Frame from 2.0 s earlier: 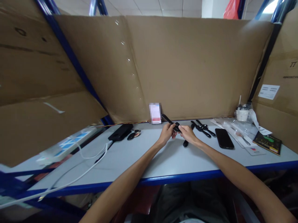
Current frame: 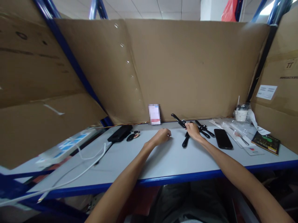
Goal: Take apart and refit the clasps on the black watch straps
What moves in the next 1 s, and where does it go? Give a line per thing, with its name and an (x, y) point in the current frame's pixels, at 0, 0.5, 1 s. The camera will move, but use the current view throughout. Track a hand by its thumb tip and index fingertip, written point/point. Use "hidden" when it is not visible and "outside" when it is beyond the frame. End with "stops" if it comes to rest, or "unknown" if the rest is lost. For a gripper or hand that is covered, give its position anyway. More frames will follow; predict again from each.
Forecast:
black wristwatch with strap: (182, 123) (179, 126) (176, 130)
small silver clasp: (170, 137) (171, 126) hidden
left hand: (168, 137)/(171, 139) (172, 126)/(172, 128) (174, 128)/(174, 129)
right hand: (186, 124)/(184, 129) (183, 126)/(181, 132) (177, 130)/(177, 135)

